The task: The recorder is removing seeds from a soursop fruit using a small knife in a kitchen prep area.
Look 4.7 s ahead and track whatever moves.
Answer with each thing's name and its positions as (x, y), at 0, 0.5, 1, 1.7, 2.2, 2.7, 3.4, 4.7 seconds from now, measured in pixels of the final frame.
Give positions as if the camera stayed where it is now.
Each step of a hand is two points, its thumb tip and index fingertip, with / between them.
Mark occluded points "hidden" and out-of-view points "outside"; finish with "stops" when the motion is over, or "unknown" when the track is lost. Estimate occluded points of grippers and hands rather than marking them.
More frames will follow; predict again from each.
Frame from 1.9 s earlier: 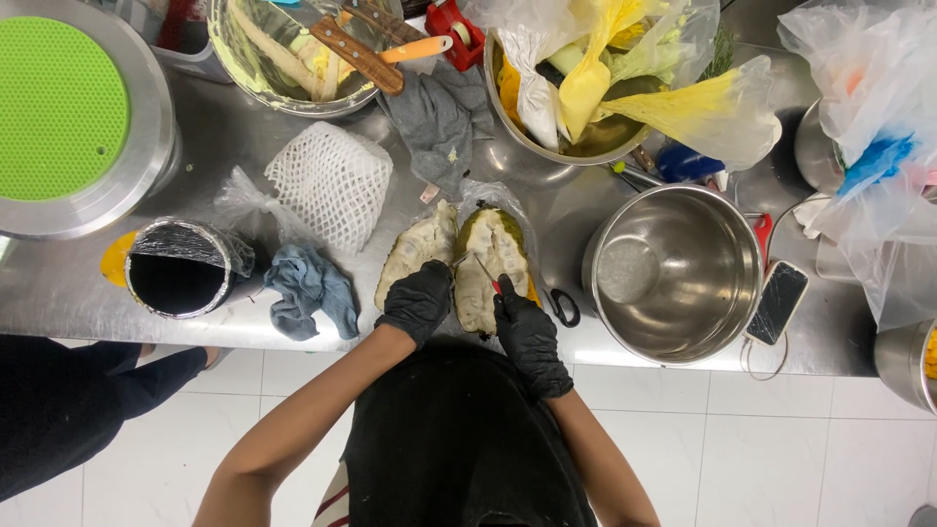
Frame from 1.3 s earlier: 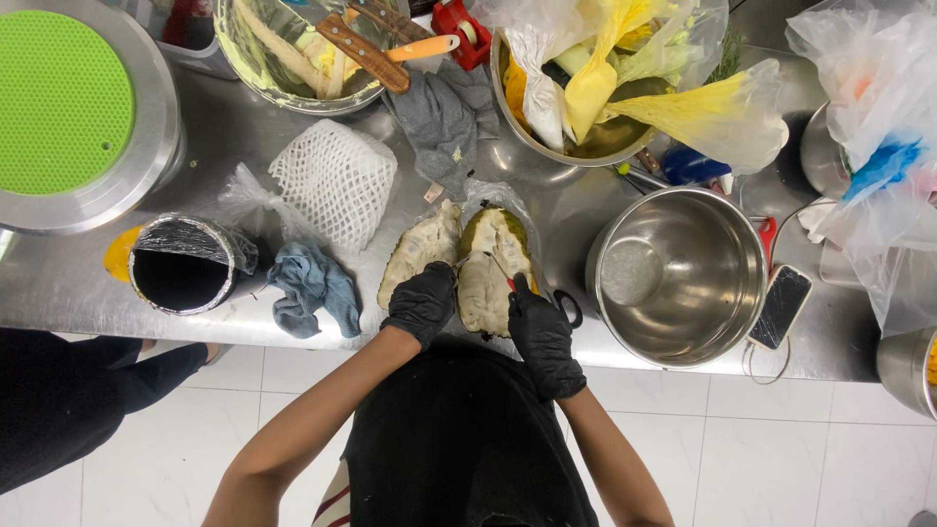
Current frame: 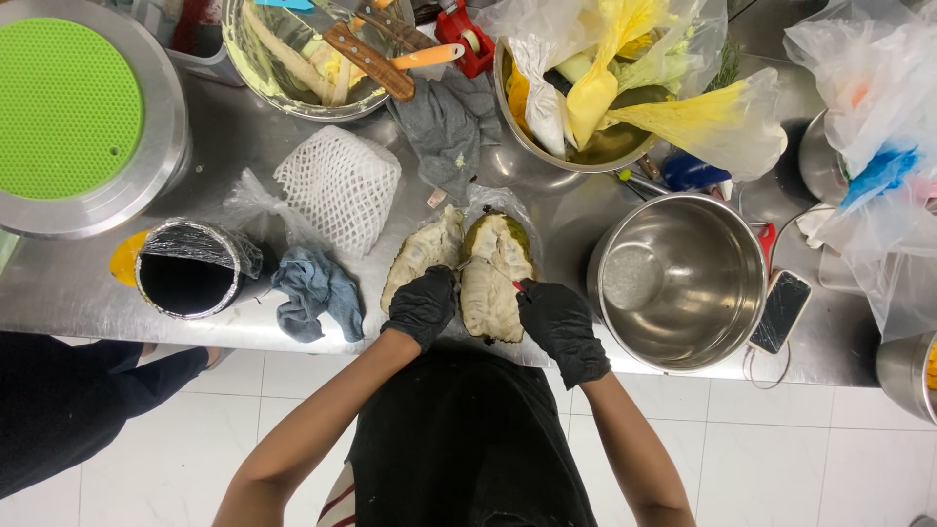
small red-handled knife: (512, 283) (508, 277) (515, 283) (508, 269) (512, 279) (504, 268) (507, 280) (496, 251)
left hand: (449, 287)/(442, 284) (444, 289)/(442, 283) (444, 288)/(440, 285) (448, 272)/(444, 270) stops
right hand: (522, 297)/(524, 283) (517, 291)/(519, 281) (523, 296)/(525, 288) (513, 284)/(514, 267) (519, 292)/(523, 286) (510, 283)/(513, 276) (515, 292)/(517, 287) (506, 265)/(507, 258)

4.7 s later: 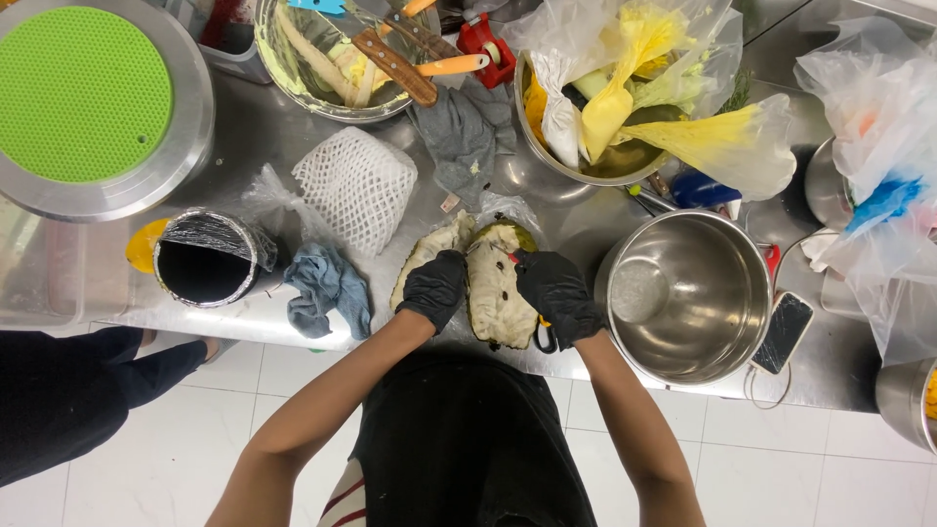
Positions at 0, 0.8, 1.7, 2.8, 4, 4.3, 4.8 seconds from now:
small red-handled knife: (511, 258) (525, 268) (513, 288) (519, 277) (517, 270) (523, 277) (506, 272)
right hand: (521, 272)/(521, 266) (533, 278)/(535, 275) (513, 305)/(510, 291) (519, 295)/(519, 277) (520, 289)/(519, 265) (525, 297)/(527, 277) (510, 296)/(511, 262)

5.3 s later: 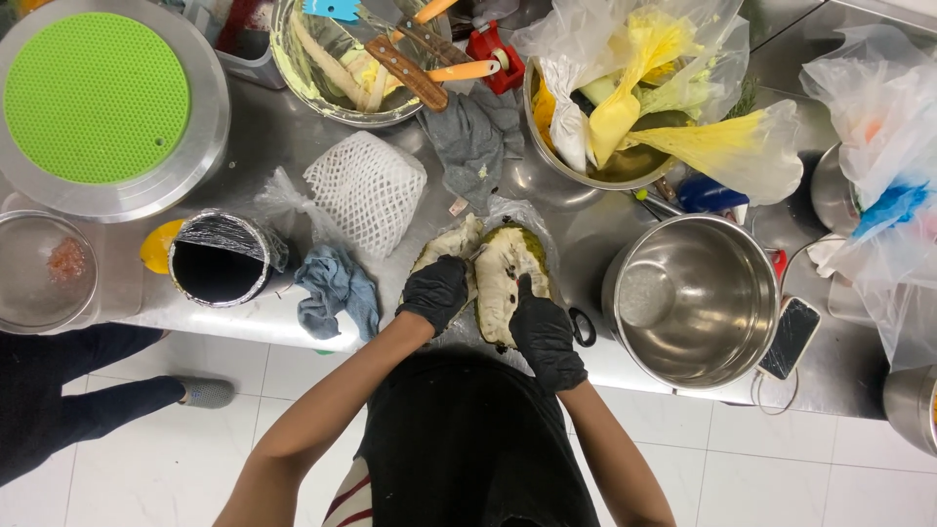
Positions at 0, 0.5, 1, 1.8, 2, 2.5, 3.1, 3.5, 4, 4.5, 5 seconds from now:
small red-handled knife: (520, 277) (515, 280) (519, 282) (521, 275) (526, 289) (520, 283) (500, 292) (490, 291) (511, 288) (516, 277) (507, 273)
right hand: (524, 313)/(527, 275) (514, 324)/(523, 278) (521, 319)/(526, 279) (527, 309)/(523, 273) (534, 314)/(528, 288) (527, 307)/(522, 280) (502, 330)/(503, 290) (491, 319)/(500, 282) (515, 313)/(514, 277) (525, 309)/(522, 267) (514, 314)/(512, 271)

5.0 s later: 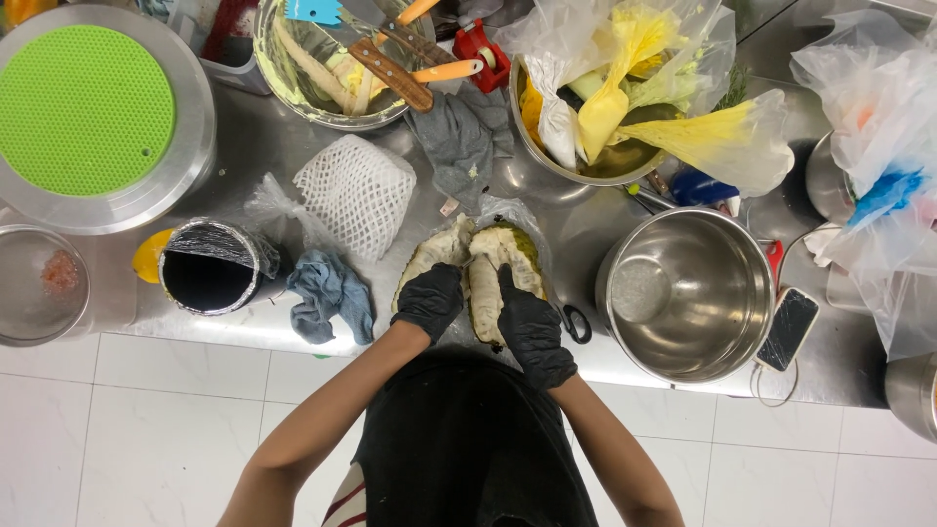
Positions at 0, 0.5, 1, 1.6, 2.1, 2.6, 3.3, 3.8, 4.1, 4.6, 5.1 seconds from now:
small red-handled knife: (502, 268) (505, 270) (512, 266) (505, 271) (519, 281) (510, 275) (504, 279) (505, 276) (503, 279) (509, 276) (512, 280)
right hand: (511, 310)/(507, 266) (512, 307)/(512, 263) (519, 306)/(517, 260) (515, 303)/(507, 271) (528, 310)/(523, 283) (521, 317)/(515, 274) (511, 327)/(511, 280) (515, 323)/(514, 280) (511, 326)/(510, 282) (517, 319)/(514, 271) (518, 328)/(518, 276)

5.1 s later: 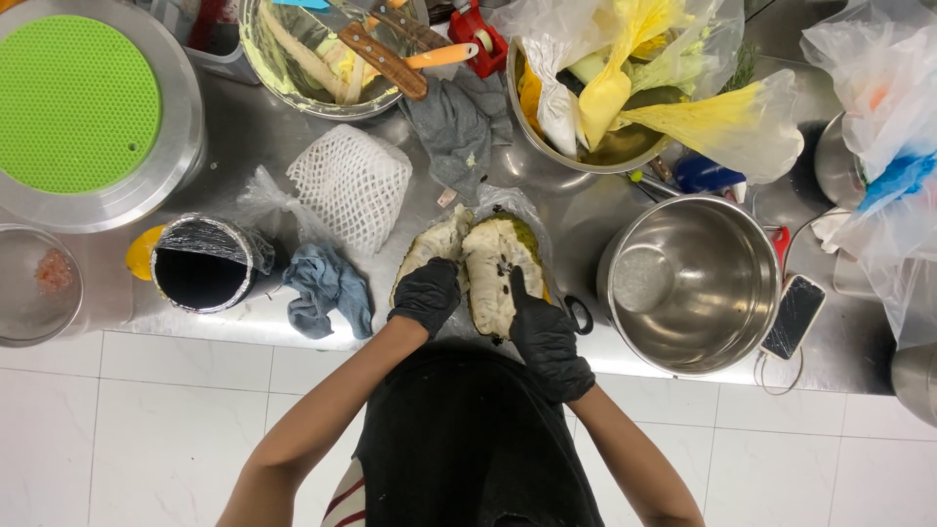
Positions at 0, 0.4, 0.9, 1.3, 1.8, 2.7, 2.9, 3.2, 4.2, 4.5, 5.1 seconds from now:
small red-handled knife: (511, 271) (507, 270) (521, 260) (515, 280) (523, 282) (502, 285) (522, 285) (512, 280) (510, 285) (495, 300) (503, 276)
left hand: (451, 279)/(452, 275) (451, 279)/(452, 276) (452, 281)/(449, 279) (454, 297)/(454, 297) stops
right hand: (517, 319)/(517, 267) (519, 322)/(513, 273) (529, 303)/(526, 257) (530, 321)/(520, 280) (517, 332)/(533, 278) (511, 332)/(509, 283) (530, 328)/(529, 281) (525, 324)/(517, 277) (516, 328)/(516, 278) (514, 338)/(504, 295) (513, 321)/(509, 275)

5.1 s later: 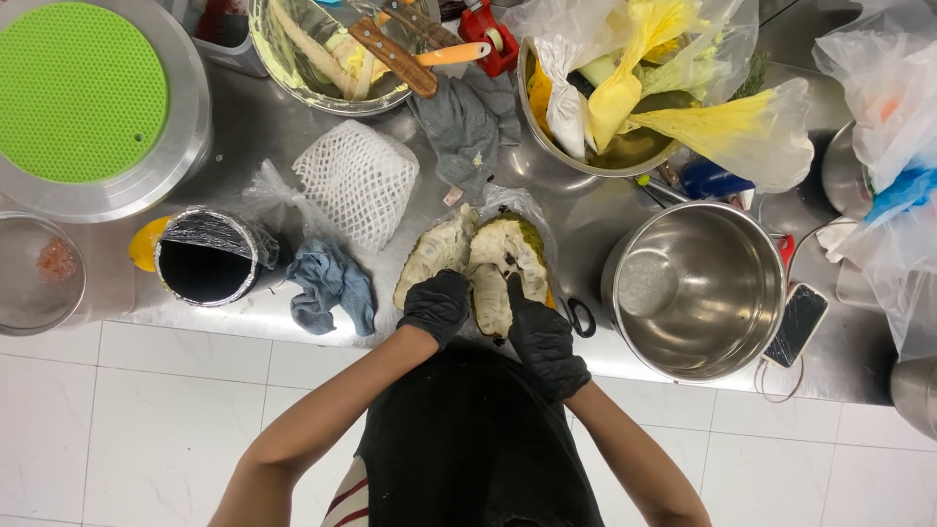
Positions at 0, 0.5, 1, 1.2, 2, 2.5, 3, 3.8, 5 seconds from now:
small red-handled knife: (511, 275) (525, 286) (511, 281) (526, 288) (518, 293) (506, 286) (520, 278) (511, 271) (524, 272)
right hand: (519, 321)/(516, 274) (527, 331)/(533, 282) (518, 329)/(515, 279) (532, 333)/(531, 285) (529, 344)/(523, 290) (508, 331)/(513, 282) (534, 326)/(526, 278) (525, 310)/(514, 270) (535, 316)/(528, 270)

